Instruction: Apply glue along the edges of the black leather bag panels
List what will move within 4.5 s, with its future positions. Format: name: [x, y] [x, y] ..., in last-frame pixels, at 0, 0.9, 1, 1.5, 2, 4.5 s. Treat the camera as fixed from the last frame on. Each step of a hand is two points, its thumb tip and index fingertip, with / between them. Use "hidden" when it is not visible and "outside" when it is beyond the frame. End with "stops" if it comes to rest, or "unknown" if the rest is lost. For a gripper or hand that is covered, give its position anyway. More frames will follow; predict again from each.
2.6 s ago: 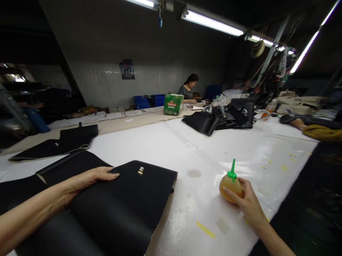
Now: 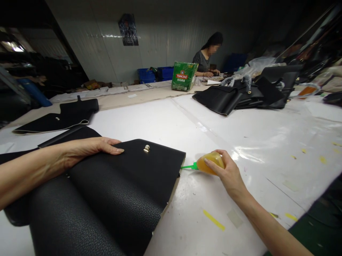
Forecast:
glue squeeze bottle with green nozzle: [209, 164] [210, 168] [214, 168] [212, 171] [211, 178] [211, 180]
black leather bag body with gold clasp: [110, 196] [108, 198] [108, 199] [107, 201] [105, 202] hidden
left hand: [126, 153]/[134, 150] [125, 156]/[133, 154] [125, 156]/[133, 153] [123, 159]/[131, 154] [120, 160]/[128, 157] unknown
right hand: [206, 156]/[212, 154] [210, 163]/[214, 158] [212, 163]/[215, 158] [213, 166]/[215, 162] [211, 172]/[214, 167] [210, 177]/[216, 171]

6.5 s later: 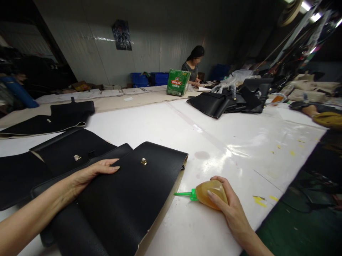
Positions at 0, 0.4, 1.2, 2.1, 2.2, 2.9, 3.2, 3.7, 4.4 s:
glue squeeze bottle with green nozzle: [210, 194] [211, 193] [206, 205] [203, 224] [209, 210] [202, 221] [201, 226] [199, 213] [206, 218]
black leather bag body with gold clasp: hidden [120, 200] [118, 205] [115, 210] [115, 210] [113, 216] [109, 219] [114, 216] [123, 206]
right hand: [211, 186]/[214, 179] [212, 185]/[215, 179] [206, 204]/[210, 194] [206, 212]/[211, 200] [207, 211]/[213, 198] [202, 221]/[207, 206] [199, 227]/[204, 210] [200, 212]/[204, 197] [208, 213]/[207, 199]

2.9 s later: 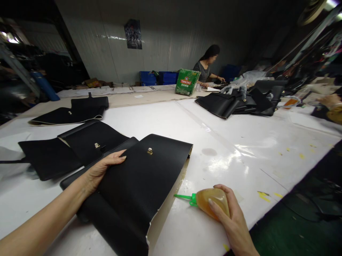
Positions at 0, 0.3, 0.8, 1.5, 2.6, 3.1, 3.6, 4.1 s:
glue squeeze bottle with green nozzle: [211, 203] [210, 206] [208, 196] [214, 199] [198, 150] [192, 159] [191, 168] [190, 174]
black leather bag body with gold clasp: [136, 190] [133, 192] [137, 190] [146, 183] [138, 169] [135, 170] [135, 171] [135, 174]
left hand: [127, 162]/[135, 150] [122, 165]/[129, 153] [134, 157]/[140, 149] [149, 132]/[153, 127] [125, 159]/[127, 147] [124, 157]/[128, 146] stops
right hand: [211, 201]/[215, 192] [208, 205]/[212, 194] [209, 195]/[212, 184] [217, 195]/[215, 186] [198, 147]/[202, 144] [192, 155]/[195, 151] [191, 161]/[192, 158] [189, 167]/[190, 163]

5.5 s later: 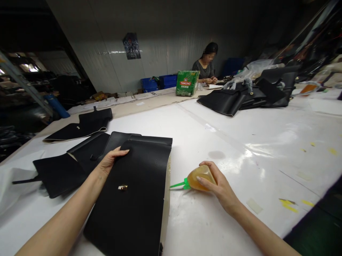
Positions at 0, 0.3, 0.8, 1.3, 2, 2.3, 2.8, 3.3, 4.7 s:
glue squeeze bottle with green nozzle: [200, 178] [198, 178] [201, 195] [201, 200] [201, 207] [203, 202] [206, 210] [204, 222] [250, 209]
black leather bag body with gold clasp: [135, 190] [135, 191] [135, 191] [134, 191] [132, 194] [132, 195] [130, 190] [130, 190] [123, 147]
left hand: [129, 154]/[132, 147] [129, 155]/[132, 148] [129, 152]/[131, 146] [130, 147]/[131, 140] [123, 149]/[126, 142] [121, 149]/[124, 142] [113, 145]/[115, 139] [114, 146]/[115, 141] [57, 151]/[67, 125]
right hand: [199, 175]/[201, 167] [196, 176]/[199, 169] [198, 190]/[200, 178] [198, 195]/[200, 184] [200, 208]/[202, 194] [200, 204]/[203, 191] [205, 208]/[208, 194] [201, 216]/[204, 201] [257, 202]/[247, 184]

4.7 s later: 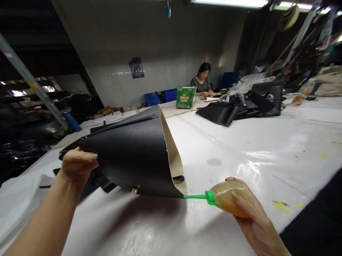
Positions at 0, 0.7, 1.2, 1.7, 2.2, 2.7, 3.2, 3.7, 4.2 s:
glue squeeze bottle with green nozzle: [231, 198] [211, 191] [212, 190] [215, 193] [214, 200] [212, 187] [217, 194] [216, 200] [214, 199]
black leather bag body with gold clasp: [135, 153] [145, 196] [146, 198] [146, 197] [146, 196] [146, 196] [155, 189] [147, 205] [145, 208]
left hand: [95, 154]/[100, 138] [112, 196]/[118, 181] [113, 199]/[120, 183] [113, 198]/[121, 179] [114, 199]/[121, 181] [116, 198]/[123, 181] [130, 180]/[135, 158] [131, 179]/[131, 169] [129, 176]/[127, 171]
right hand: [233, 191]/[230, 181] [212, 186]/[215, 180] [211, 185]/[214, 179] [212, 186]/[216, 181] [213, 193]/[214, 185] [211, 181]/[214, 177] [217, 188]/[219, 183] [214, 196]/[215, 187] [213, 194]/[214, 186]

